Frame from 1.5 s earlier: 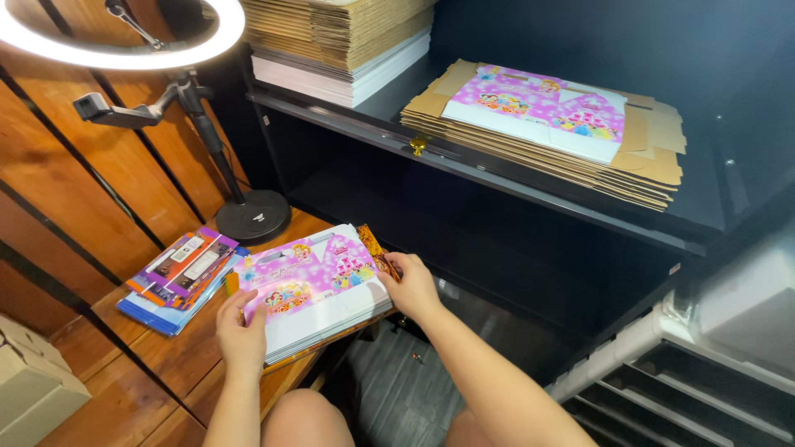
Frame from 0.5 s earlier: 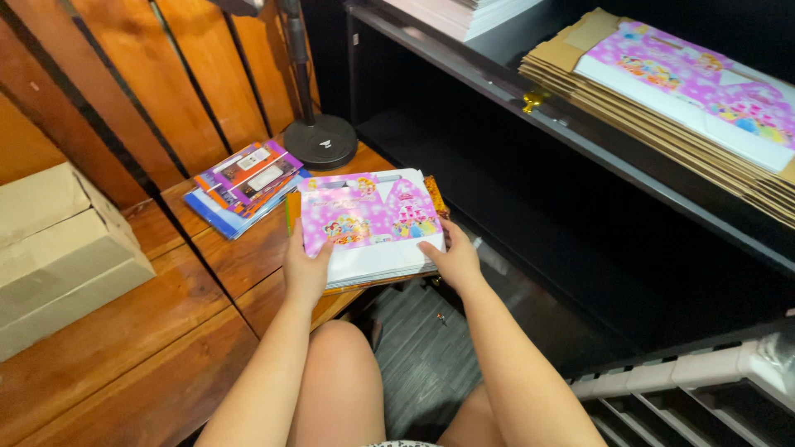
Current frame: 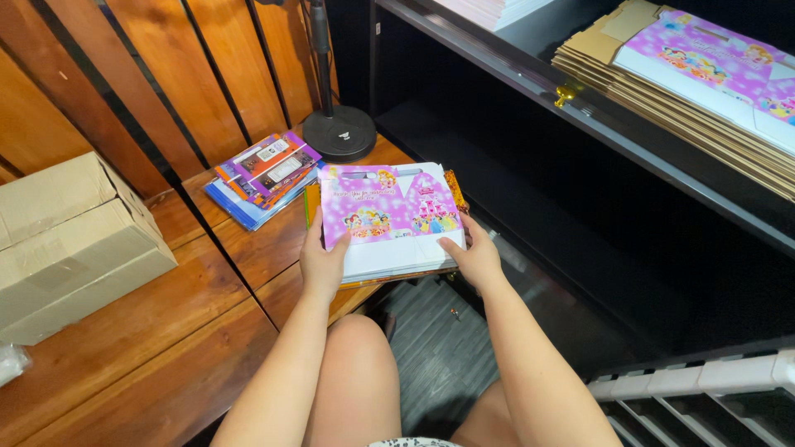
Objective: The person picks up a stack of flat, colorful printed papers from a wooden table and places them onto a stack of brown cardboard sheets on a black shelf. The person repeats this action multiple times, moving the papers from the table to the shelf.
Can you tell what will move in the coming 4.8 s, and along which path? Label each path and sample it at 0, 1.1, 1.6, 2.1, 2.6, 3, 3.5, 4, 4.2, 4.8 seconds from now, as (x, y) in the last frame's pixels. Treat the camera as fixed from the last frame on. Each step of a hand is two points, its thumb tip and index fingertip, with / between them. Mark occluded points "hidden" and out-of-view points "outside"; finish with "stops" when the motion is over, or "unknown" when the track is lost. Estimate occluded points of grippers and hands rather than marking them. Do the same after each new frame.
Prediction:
pink princess-print flat paper box: (390, 217) (389, 217) (390, 216) (392, 215) (393, 216) (392, 215) (394, 210) (418, 169) (494, 137) (778, 27)
left hand: (347, 238)/(317, 210) (330, 219)/(332, 216) (330, 221)/(334, 218) (330, 222)/(333, 220) (331, 223)/(333, 220) (331, 223)/(333, 220) (332, 224)/(333, 219) (358, 218)/(337, 187) (396, 201)/(369, 155) (617, 46)/(612, 9)
right hand: (438, 241)/(460, 216) (436, 239)/(457, 213) (446, 233)/(461, 218) (463, 228)/(462, 219) (461, 231)/(460, 221) (463, 232)/(461, 221) (462, 228)/(461, 216) (509, 203)/(511, 182) (605, 187)/(610, 161) outside

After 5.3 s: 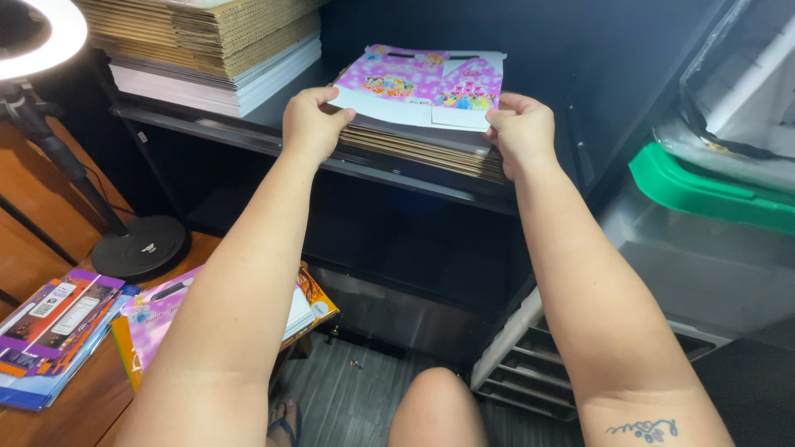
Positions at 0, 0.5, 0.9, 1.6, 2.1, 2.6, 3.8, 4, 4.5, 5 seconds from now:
pink princess-print flat paper box: (420, 87) (416, 100) (417, 103) (416, 103) (418, 105) (417, 106) (437, 111) stops
pink princess-print flat paper box: (159, 313) (159, 313) (159, 313) (159, 313) (159, 313) (159, 313) (159, 313) (159, 313) (123, 350) (104, 356)
left hand: (352, 112)/(337, 91) (350, 121)/(335, 105) (354, 123)/(339, 107) (353, 123)/(343, 111) (352, 124)/(342, 110) (346, 134)/(330, 112) (181, 356)/(150, 342) (180, 357)/(149, 345) (178, 362)/(131, 350) (177, 365)/(131, 349)
right hand: (489, 112)/(496, 98) (489, 115)/(488, 105) (493, 119)/(490, 115) (495, 124)/(490, 120) (494, 126)/(491, 123) (484, 126)/(485, 120) (266, 313)/(267, 295) stops

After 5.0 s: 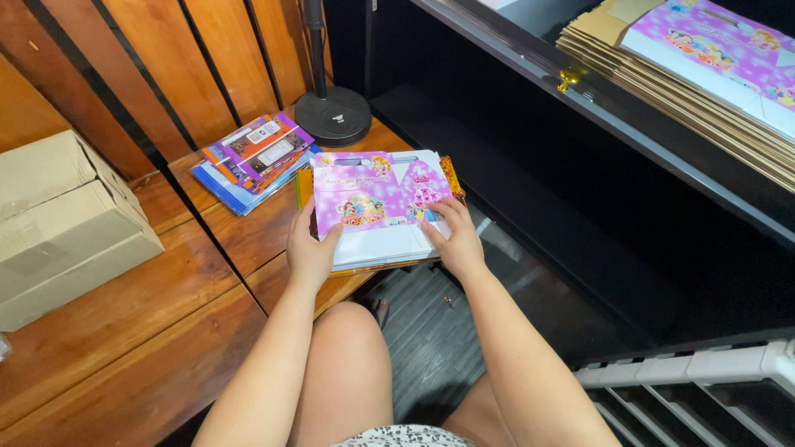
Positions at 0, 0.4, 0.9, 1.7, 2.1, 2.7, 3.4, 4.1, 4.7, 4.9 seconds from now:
pink princess-print flat paper box: (379, 206) (382, 205) (385, 204) (384, 204) (387, 201) (390, 197) (457, 141) outside outside outside
left hand: (340, 229)/(312, 199) (341, 229)/(312, 198) (342, 229)/(313, 200) (341, 228)/(312, 199) (337, 223)/(311, 196) (325, 208)/(314, 189) (308, 160)/(296, 128) (700, 3)/outside (668, 37)/outside (663, 50)/outside
right hand: (422, 223)/(429, 205) (422, 224)/(429, 205) (423, 225)/(429, 205) (423, 225)/(429, 205) (443, 217)/(456, 203) (449, 211)/(457, 197) (523, 188)/(529, 157) outside outside outside

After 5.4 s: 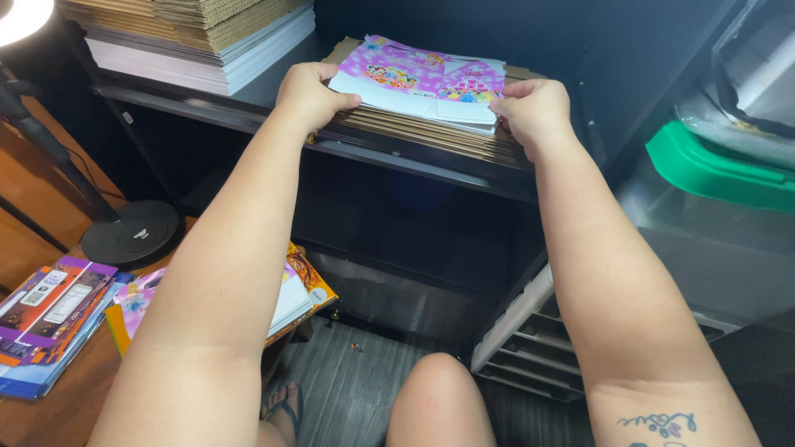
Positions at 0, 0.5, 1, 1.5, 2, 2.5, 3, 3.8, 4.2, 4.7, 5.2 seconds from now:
pink princess-print flat paper box: (286, 291) (286, 291) (286, 291) (286, 291) (286, 291) (286, 291) (161, 326) (140, 333) stops
left hand: (361, 103)/(346, 75) (363, 102)/(340, 83) (360, 103)/(344, 86) (356, 106)/(339, 82) (264, 239)/(244, 211) (161, 347)/(124, 337) (157, 349)/(123, 344) (168, 354)/(127, 343) stops
right hand: (488, 101)/(497, 95) (493, 112)/(497, 105) (494, 109)/(494, 112) (492, 108)/(503, 100) (392, 157)/(393, 141) (307, 257)/(307, 242) (280, 281)/(295, 261) (277, 296)/(298, 265) stops

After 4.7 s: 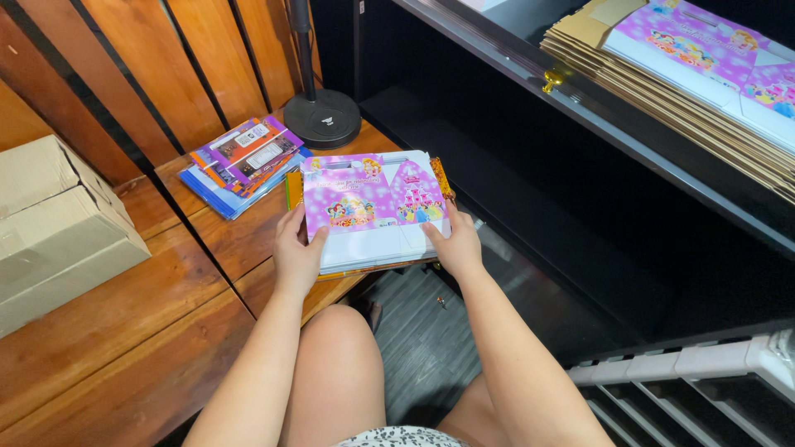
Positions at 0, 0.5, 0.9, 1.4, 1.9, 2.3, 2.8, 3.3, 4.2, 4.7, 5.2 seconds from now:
pink princess-print flat paper box: (373, 206) (373, 206) (373, 205) (372, 206) (374, 207) (374, 204) (429, 132) (727, 2) (755, 34) (719, 61) (717, 62)
left hand: (324, 230)/(300, 205) (325, 229)/(300, 205) (326, 230)/(301, 206) (326, 230)/(302, 206) (326, 230)/(303, 206) (317, 225)/(300, 201) (336, 178)/(304, 117) (591, 22)/outside (661, 58)/(634, 1) (641, 71)/(618, 25) (637, 72)/(614, 32)
right hand: (425, 225)/(447, 203) (424, 225)/(447, 199) (425, 225)/(447, 200) (424, 226)/(448, 199) (426, 227)/(447, 196) (442, 219)/(445, 194) (541, 182)/(552, 134) outside outside outside outside

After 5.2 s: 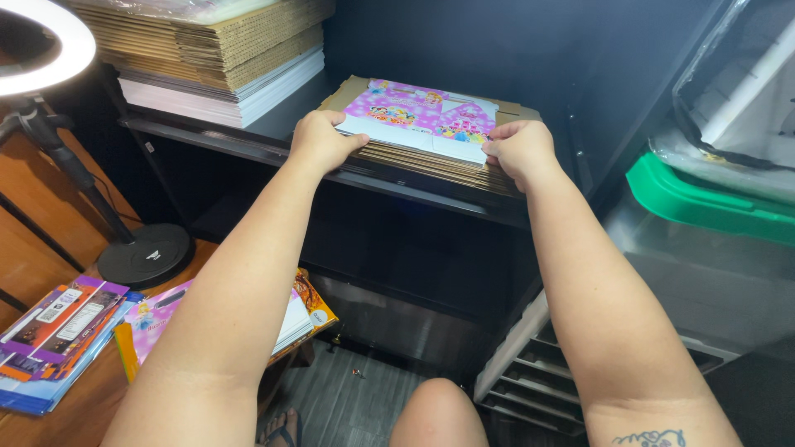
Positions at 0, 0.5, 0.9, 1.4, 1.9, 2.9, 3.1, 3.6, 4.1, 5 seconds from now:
left hand: (366, 140)/(342, 118) (368, 142)/(349, 125) (368, 141)/(347, 124) (283, 218)/(260, 190) (152, 350)/(136, 343) (165, 369)/(137, 360) (165, 370)/(137, 362) (168, 369)/(141, 365) (155, 374)/(143, 366) (162, 369)/(139, 363)
right hand: (486, 148)/(491, 134) (484, 144)/(488, 140) (481, 145)/(489, 139) (465, 128)/(469, 116) (322, 256)/(322, 249) (277, 314)/(295, 288) (277, 314)/(296, 287) (277, 316)/(298, 290) (285, 313)/(302, 292) (288, 307)/(300, 290)

